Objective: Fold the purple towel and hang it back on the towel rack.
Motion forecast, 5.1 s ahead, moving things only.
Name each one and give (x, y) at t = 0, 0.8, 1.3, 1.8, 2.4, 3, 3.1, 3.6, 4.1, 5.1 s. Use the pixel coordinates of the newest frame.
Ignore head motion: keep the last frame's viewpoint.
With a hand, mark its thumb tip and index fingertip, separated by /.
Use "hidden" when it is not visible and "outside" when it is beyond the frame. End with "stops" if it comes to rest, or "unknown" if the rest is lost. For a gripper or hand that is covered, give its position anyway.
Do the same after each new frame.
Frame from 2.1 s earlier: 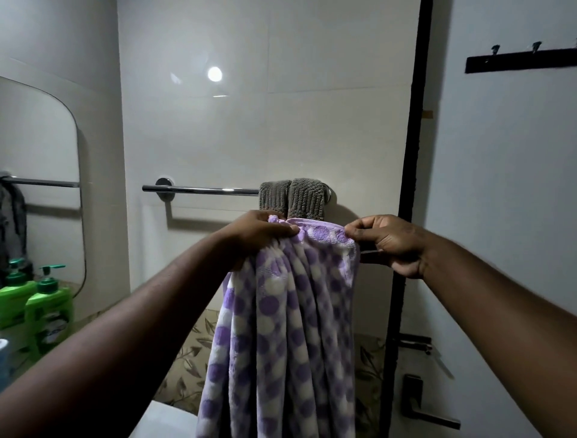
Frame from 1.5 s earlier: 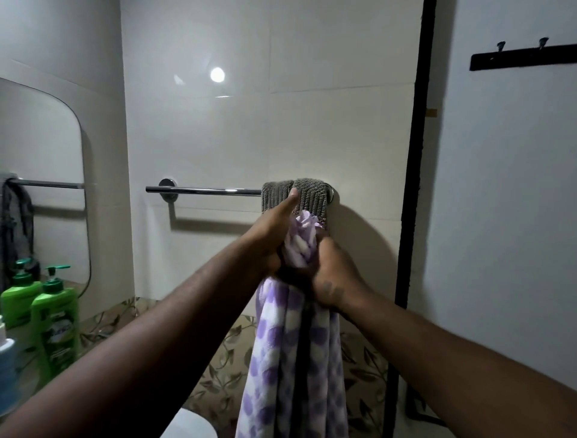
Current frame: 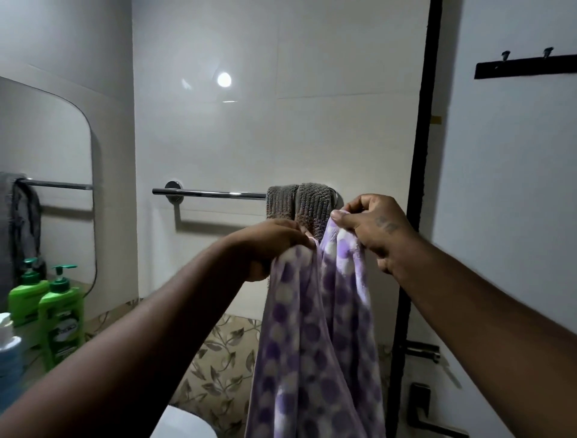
purple polka-dot towel: (316, 334) (303, 357) (315, 368) (319, 355) (319, 356) (320, 357) (318, 357) (326, 366) (331, 368) (339, 371)
left hand: (314, 245)/(314, 246) (309, 241)/(310, 232) (304, 250)/(310, 243) (319, 255)/(321, 247) (321, 243)/(320, 247) (323, 243)/(321, 248) (324, 244)/(317, 248) (339, 250)/(323, 250) (341, 275)/(337, 282) (350, 304)/(340, 302)
right hand: (330, 214)/(342, 218) (310, 230)/(319, 233) (304, 260)/(311, 252) (330, 240)/(330, 239) (331, 252)/(318, 247) (331, 248)/(333, 239) (327, 247)/(332, 239) (334, 256)/(336, 246) (342, 248)/(341, 240) (366, 240)/(353, 235)

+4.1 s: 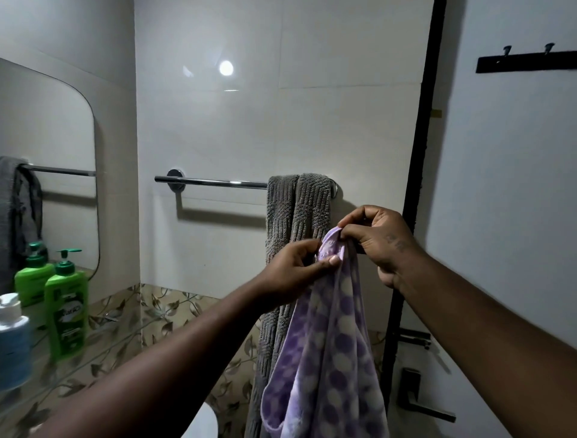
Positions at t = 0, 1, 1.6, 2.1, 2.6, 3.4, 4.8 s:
purple polka-dot towel: (327, 348) (334, 350) (353, 342) (339, 347) (330, 340) (353, 336) (349, 347)
left hand: (338, 261)/(335, 268) (346, 289)/(337, 286) (339, 267)/(328, 271) (339, 266)/(333, 272) (335, 275)/(334, 280) (341, 290)/(331, 280) (328, 273)/(317, 269)
right hand: (340, 236)/(340, 228) (364, 229)/(351, 223) (381, 228)/(367, 224) (338, 231)/(345, 239) (329, 224)/(337, 242) (332, 218)/(353, 239) (348, 261)/(342, 235)

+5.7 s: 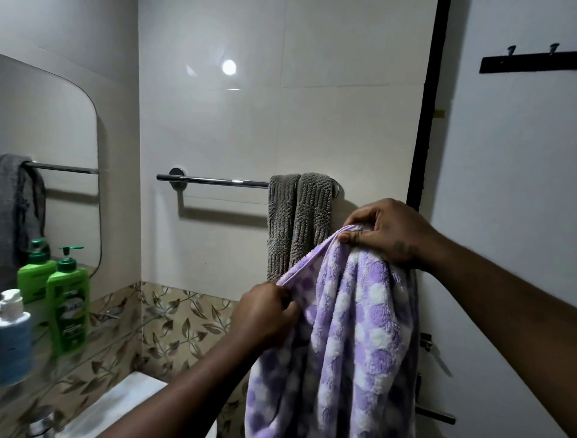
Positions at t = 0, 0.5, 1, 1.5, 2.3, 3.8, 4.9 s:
purple polka-dot towel: (343, 341) (344, 332) (351, 326) (357, 331) (357, 357) (334, 343) (330, 347)
left hand: (294, 303)/(281, 306) (249, 297)/(250, 289) (338, 253)/(338, 255) (324, 236)/(330, 246) (349, 269)/(337, 267) (288, 273)/(278, 264) (322, 257)/(312, 250)
right hand: (336, 237)/(342, 234) (372, 213)/(377, 213) (347, 212)/(352, 211) (357, 224)/(361, 222) (335, 278)/(337, 267) (354, 259)/(367, 266) (342, 207)/(344, 223)

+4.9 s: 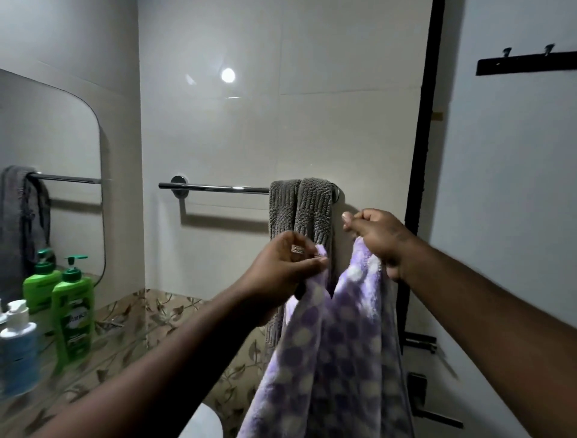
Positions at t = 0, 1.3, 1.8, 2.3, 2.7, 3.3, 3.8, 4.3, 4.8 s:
purple polka-dot towel: (334, 352) (330, 369) (323, 357) (317, 343) (324, 324) (343, 320) (345, 314) (306, 311) (308, 323)
left hand: (324, 262)/(314, 255) (329, 268)/(327, 258) (339, 256)/(334, 244) (346, 233)/(329, 240) (300, 257)/(303, 248) (292, 293)/(299, 293) (263, 271)/(265, 290) (254, 194)/(234, 208) (250, 217)/(249, 223)
right hand: (343, 212)/(345, 228) (330, 271)/(332, 264) (340, 257)/(344, 249) (341, 234)/(331, 240) (366, 201)/(362, 208) (367, 183)/(361, 191) (404, 189)/(403, 197) (402, 207)/(392, 220) (378, 221)/(374, 234)

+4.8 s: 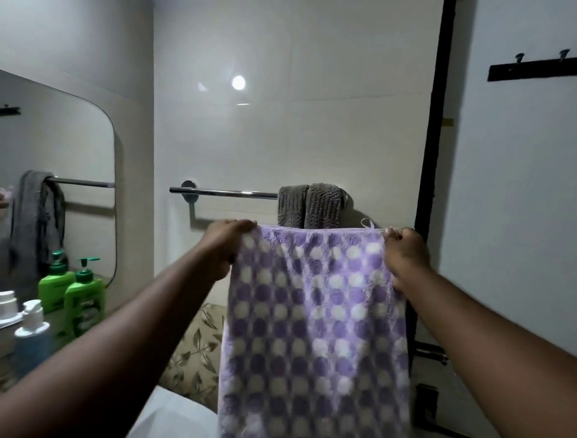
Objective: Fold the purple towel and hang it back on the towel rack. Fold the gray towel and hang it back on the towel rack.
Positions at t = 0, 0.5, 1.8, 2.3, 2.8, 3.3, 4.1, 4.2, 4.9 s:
purple polka-dot towel: (316, 330) (320, 326) (221, 236) (212, 246) (219, 244) (210, 244) (207, 254) (215, 252) (209, 262)
left hand: (259, 222)/(258, 228) (325, 204)/(326, 225) (204, 139)/(191, 122) (222, 182)/(220, 189) (206, 184)/(189, 191) (192, 196)/(203, 191) (201, 238)/(202, 224) (208, 245)/(204, 229) (188, 285)/(177, 274)
right hand: (387, 228)/(384, 240) (323, 207)/(328, 216) (242, 150)/(236, 147) (222, 163)/(224, 162) (190, 175)/(189, 180) (197, 182)/(201, 200) (207, 232)/(229, 201) (218, 253)/(256, 234) (218, 308)/(244, 290)

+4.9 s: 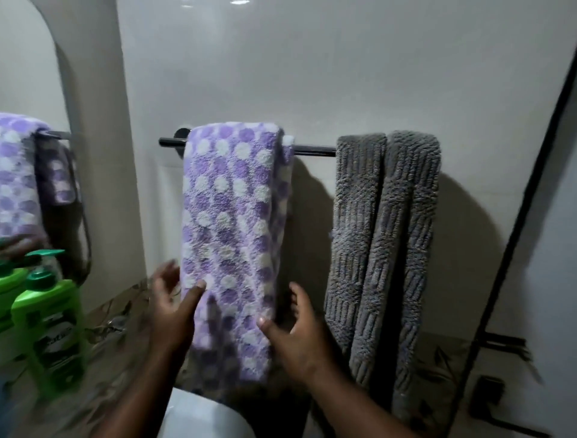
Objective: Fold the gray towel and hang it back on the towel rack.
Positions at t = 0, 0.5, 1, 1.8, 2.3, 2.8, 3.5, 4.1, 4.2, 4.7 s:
purple polka-dot towel: (233, 251) (246, 261) stops
gray textured towel: (379, 271) (384, 263) (397, 252) outside outside outside outside outside outside outside
left hand: (204, 286)/(182, 266) (381, 214)/(366, 209) (406, 314)/(388, 278) outside (439, 219)/(456, 203) (353, 247)/(349, 255) (370, 213)/(353, 233) (403, 229)/(413, 219) (460, 204)/(452, 213) outside
right hand: (253, 318)/(281, 285) (377, 209)/(403, 208) (391, 352)/(395, 333) outside outside outside outside outside outside outside

